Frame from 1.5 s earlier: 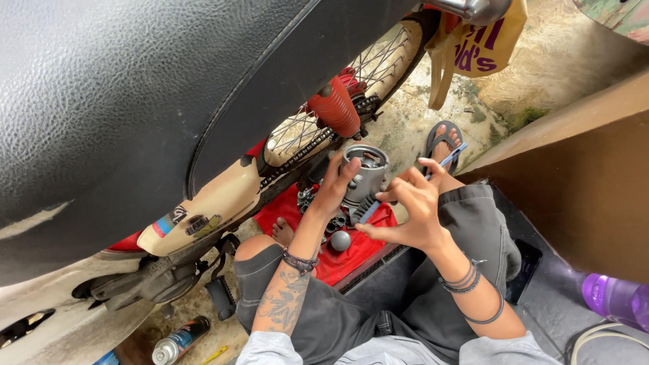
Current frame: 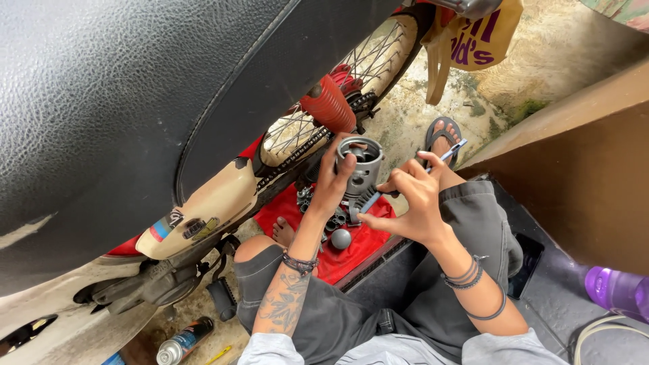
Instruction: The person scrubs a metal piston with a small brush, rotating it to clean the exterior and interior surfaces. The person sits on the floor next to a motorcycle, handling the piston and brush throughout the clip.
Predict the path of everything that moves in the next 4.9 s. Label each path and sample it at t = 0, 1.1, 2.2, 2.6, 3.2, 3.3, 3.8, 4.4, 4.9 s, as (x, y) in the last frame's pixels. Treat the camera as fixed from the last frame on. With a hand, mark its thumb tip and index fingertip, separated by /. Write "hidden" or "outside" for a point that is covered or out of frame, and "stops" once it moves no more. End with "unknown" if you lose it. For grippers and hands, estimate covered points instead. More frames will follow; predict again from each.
metal piston: (358, 167) (357, 168) (366, 172) (375, 175) (376, 174) (377, 178) (371, 177) (365, 167) (365, 181)
small blue-handled brush: (411, 177) (438, 159) (441, 165) (446, 162) (437, 170) (446, 161) (435, 172) (416, 179) (398, 222)
left hand: (354, 156)/(368, 145) (357, 187)/(362, 137) (354, 170)/(371, 139) (368, 185)/(381, 146) (363, 181)/(381, 145) (364, 186)/(384, 148) (362, 189)/(378, 148) (367, 179)/(374, 139) (375, 158)/(376, 157)
right hand: (356, 214)/(383, 193) (385, 185)/(416, 166) (384, 195)/(417, 174) (406, 189)/(429, 165) (382, 208)/(415, 181) (404, 185)/(431, 166) (386, 207)/(415, 179) (422, 173)/(416, 167) (401, 227)/(412, 204)

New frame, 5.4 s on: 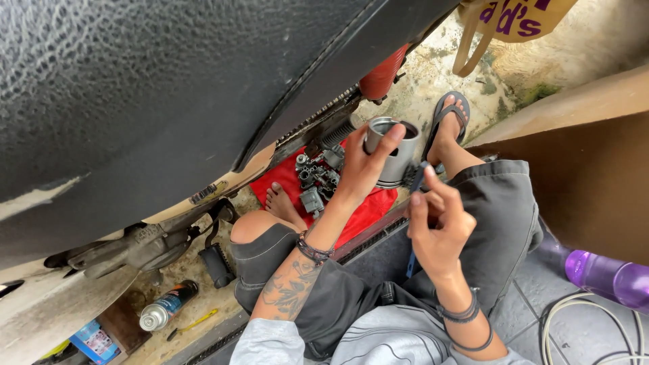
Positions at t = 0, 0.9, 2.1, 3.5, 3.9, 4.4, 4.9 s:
metal piston: (391, 151) (409, 153) (417, 157) (415, 155) (405, 149) (411, 155) (412, 158)
small blue-handled brush: (417, 217) (428, 220) (437, 215) (486, 180) (457, 190) (467, 190) (474, 184)
left hand: (407, 132)/(402, 137) (430, 130)/(421, 129) (436, 146)/(430, 141) (419, 119)/(433, 136) (395, 117)/(411, 132) (419, 122)/(426, 139) (412, 121)/(430, 138)
right hand: (418, 194)/(425, 171) (428, 202)/(435, 180) (438, 196)/(445, 175) (474, 166)/(482, 156) (420, 187)/(427, 184) (426, 185)/(434, 181) (433, 180)/(440, 175)

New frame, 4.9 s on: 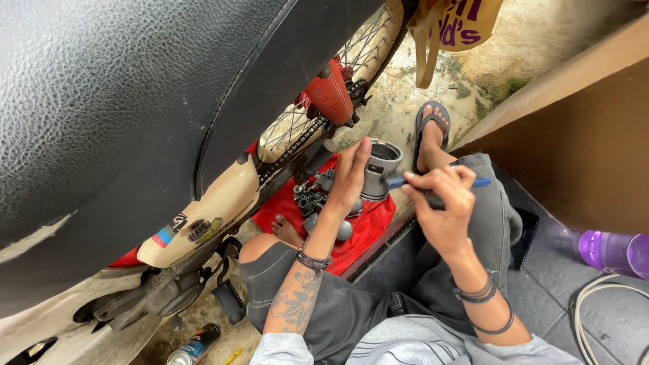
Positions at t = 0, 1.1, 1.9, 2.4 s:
metal piston: (379, 169) (379, 174) (364, 170) (373, 161)
small blue-handled brush: (437, 182) (444, 175) (429, 126) (429, 148)
left hand: (369, 137)/(393, 149) (363, 146)/(380, 165) (338, 150)/(373, 136) (346, 144)/(383, 136)
right hand: (400, 185)/(406, 179) (407, 174)/(413, 168) (383, 164)/(405, 143) (374, 200)/(398, 176)

